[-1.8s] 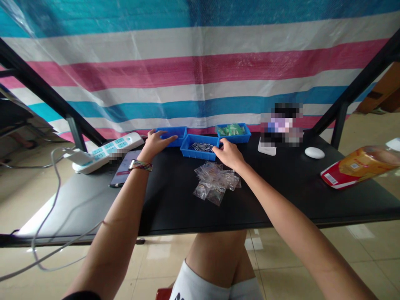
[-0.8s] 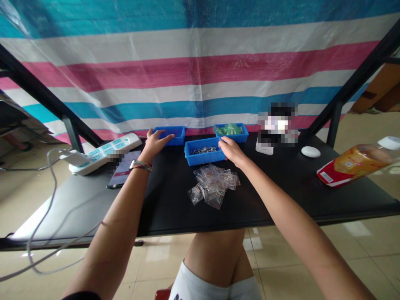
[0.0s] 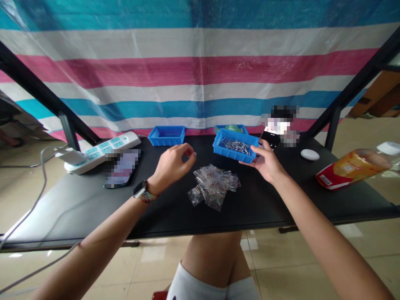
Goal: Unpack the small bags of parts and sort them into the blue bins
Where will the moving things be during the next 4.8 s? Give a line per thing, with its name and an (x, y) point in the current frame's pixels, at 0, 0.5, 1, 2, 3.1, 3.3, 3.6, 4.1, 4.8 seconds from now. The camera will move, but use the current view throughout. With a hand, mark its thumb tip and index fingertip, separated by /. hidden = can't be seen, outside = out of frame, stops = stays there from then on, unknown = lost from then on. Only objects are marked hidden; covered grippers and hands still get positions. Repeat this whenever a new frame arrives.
blue plastic bin: (236, 146) (243, 156) (232, 160) (225, 155) (203, 131) (201, 132) (197, 133) (196, 137) (197, 137)
bunch of metal pins: (236, 146) (243, 158) (230, 162) (212, 166) (214, 171) stops
left hand: (195, 155)/(194, 154) (221, 191)/(222, 179) (216, 186)/(216, 183) (218, 191)/(223, 181) (221, 189)/(223, 166) (220, 189)/(223, 168) (221, 189)/(223, 168) (221, 188)/(221, 167) (211, 178)/(226, 177)
right hand: (250, 146)/(252, 141) (253, 165)/(263, 150) (240, 177)/(247, 157) (243, 170)/(238, 155) (207, 119)/(212, 122) unknown

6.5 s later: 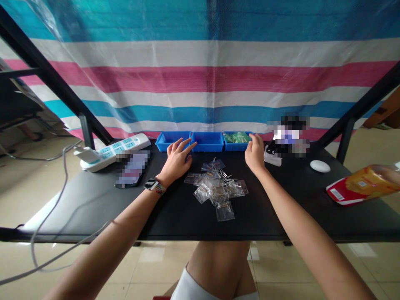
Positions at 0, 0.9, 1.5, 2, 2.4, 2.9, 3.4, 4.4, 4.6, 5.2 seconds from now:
blue plastic bin: (239, 141) (239, 147) (239, 160) (249, 164) (251, 162) (260, 146) (240, 139) (238, 144) stops
pile of green parts bags: (238, 137) (239, 143) (238, 155) (242, 162) (238, 174) (240, 177) stops
right hand: (251, 142)/(248, 134) (250, 148)/(250, 147) (251, 163)/(257, 163) (260, 171)/(268, 166) (262, 181)/(260, 175) (266, 167)/(266, 162) (256, 136)/(255, 132) (221, 149)/(219, 140) stops

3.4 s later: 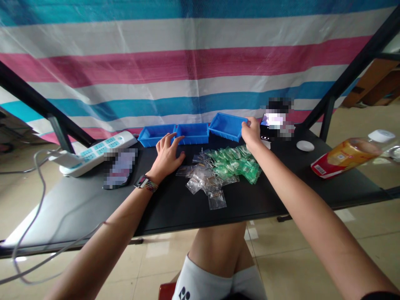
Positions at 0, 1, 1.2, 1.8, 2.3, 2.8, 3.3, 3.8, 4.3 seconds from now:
pile of green parts bags: (234, 164) (234, 164) (234, 164) (234, 164) (234, 164) (234, 164) (226, 164) (223, 161) (219, 162)
left hand: (184, 152)/(184, 137) (180, 151)/(181, 135) (181, 151)/(181, 136) (182, 152)/(182, 135) (182, 152)/(182, 134) (182, 151)/(182, 134) (198, 164)/(204, 147) (216, 196)/(221, 163) (211, 169)/(212, 160)
right hand: (243, 123)/(243, 119) (210, 140)/(208, 131) (211, 140)/(208, 131) (212, 138)/(206, 129) (209, 139)/(205, 130) (210, 137)/(206, 128) (232, 159)/(225, 146) (226, 191)/(221, 155) (217, 185)/(210, 155)

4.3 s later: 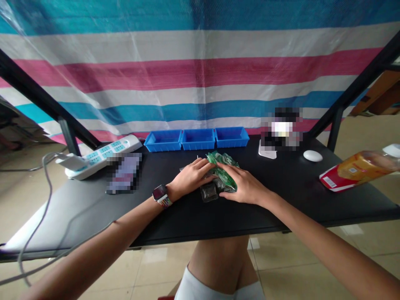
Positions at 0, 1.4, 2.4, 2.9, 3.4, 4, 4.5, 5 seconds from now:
pile of clear parts bags: (209, 185) (213, 181) (212, 179) (219, 184) (219, 185) (222, 187) (223, 191) (223, 194)
bunch of metal pins: hidden (202, 185) (201, 187) (203, 187) (203, 187) (203, 187) (206, 193) (206, 194)
pile of green parts bags: (223, 168) (225, 161) (219, 166) (214, 162) (217, 164) stops
left hand: (215, 177)/(217, 167) (214, 175)/(214, 152) (215, 173)/(215, 165) (211, 155)/(206, 156) (204, 154)/(203, 151) (196, 166)/(199, 154) (208, 186)/(207, 163) (199, 159)/(202, 155)
right hand: (221, 194)/(215, 162) (231, 168)/(233, 142) (218, 174)/(214, 165) (212, 157)/(214, 156) (218, 156)/(228, 158) (224, 163)/(220, 151) (220, 167)/(214, 159) (226, 150)/(219, 147)

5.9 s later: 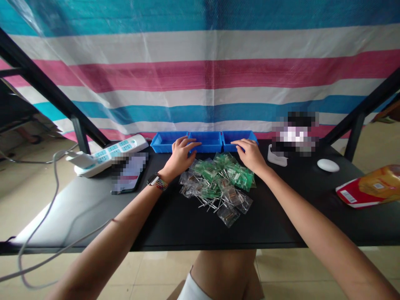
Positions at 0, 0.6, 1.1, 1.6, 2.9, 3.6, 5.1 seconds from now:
small green parts bag: hidden hidden hidden hidden (215, 161) (211, 159) (243, 143)
left hand: (196, 151)/(201, 143) (194, 150)/(195, 140) (196, 151)/(196, 141) (200, 158)/(206, 154) (212, 164)/(213, 162) (211, 162)/(209, 162) (210, 164)/(216, 155)
right hand: (237, 146)/(229, 144) (237, 146)/(229, 145) (241, 145)/(233, 142) (236, 161)/(233, 159) (218, 163)/(221, 165) (217, 165)/(218, 158) (228, 155)/(226, 155)

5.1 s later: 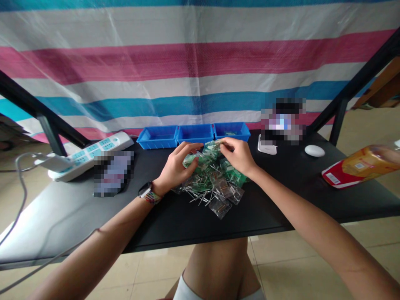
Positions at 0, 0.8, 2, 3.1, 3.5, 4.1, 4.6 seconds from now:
small green parts bag: (212, 148) (202, 152) (234, 132) stops
small green parts bag: hidden hidden (212, 153) (203, 154) (201, 151) (225, 133) (225, 133)
left hand: (198, 158)/(204, 148) (195, 154)/(198, 147) (196, 154)/(197, 155) (199, 158)/(205, 148) (200, 156)/(196, 162) (195, 154)/(197, 160) (195, 155)/(197, 159)
right hand: (217, 147)/(214, 148) (208, 152)/(210, 155) (224, 142)/(222, 144) (209, 149)/(208, 155) (206, 157)/(208, 151) (222, 146)/(219, 145) (219, 154)/(213, 155)

